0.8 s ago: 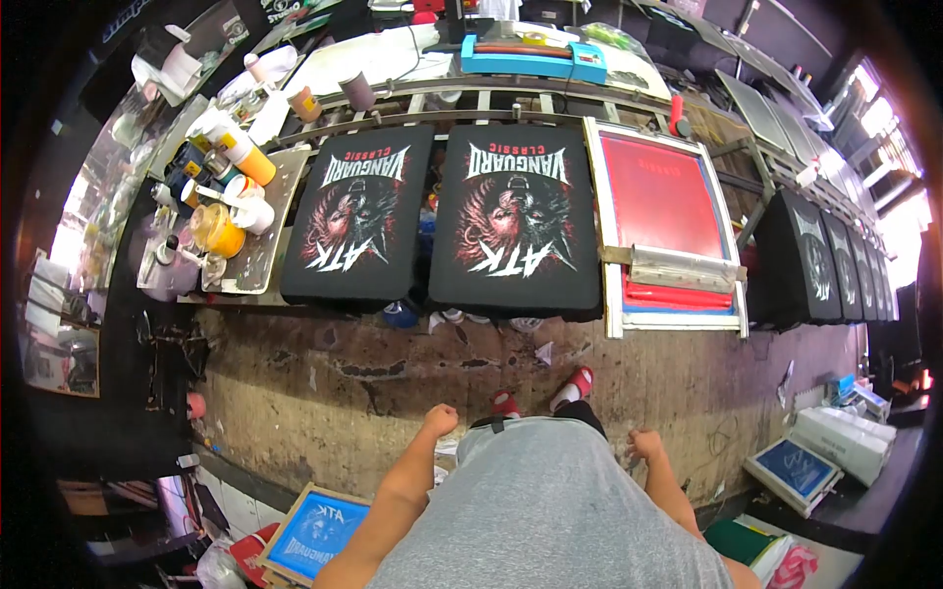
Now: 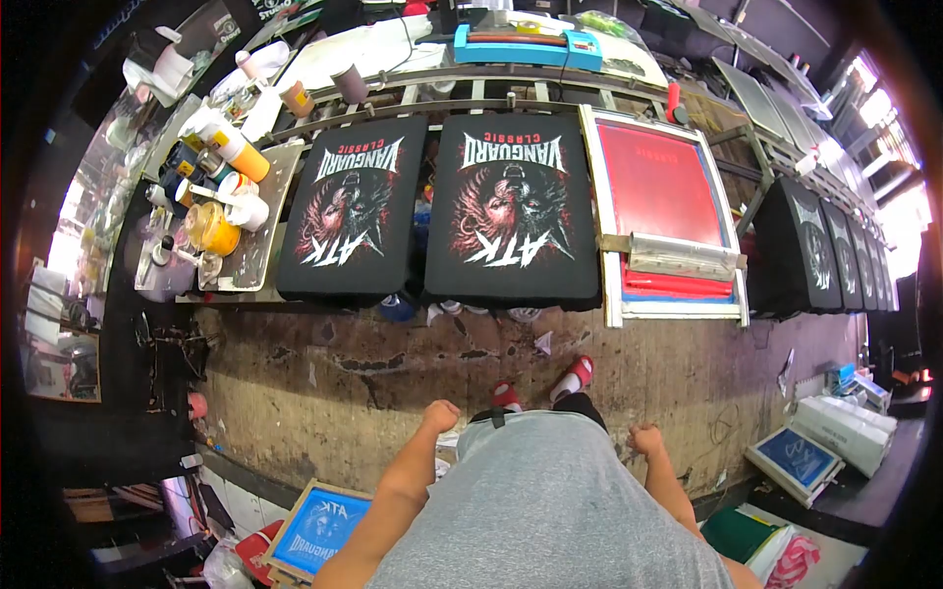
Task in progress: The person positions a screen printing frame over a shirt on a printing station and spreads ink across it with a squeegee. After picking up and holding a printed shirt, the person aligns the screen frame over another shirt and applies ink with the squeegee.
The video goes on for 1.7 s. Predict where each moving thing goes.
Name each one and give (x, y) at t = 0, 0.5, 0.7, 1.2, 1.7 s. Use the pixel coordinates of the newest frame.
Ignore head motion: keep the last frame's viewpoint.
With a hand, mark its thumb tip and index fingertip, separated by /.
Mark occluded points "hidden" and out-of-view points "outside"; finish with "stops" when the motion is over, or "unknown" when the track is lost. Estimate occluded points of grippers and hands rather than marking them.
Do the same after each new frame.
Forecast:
left hand: (456, 410)/(455, 410) (477, 401)/(465, 403) (487, 391)/(478, 396) (557, 388)/(552, 397) (619, 303)/(610, 319)
right hand: (630, 425)/(631, 428) (649, 441)/(650, 442) (654, 442)/(653, 444) (713, 403)/(711, 404) (757, 306)/(744, 315)

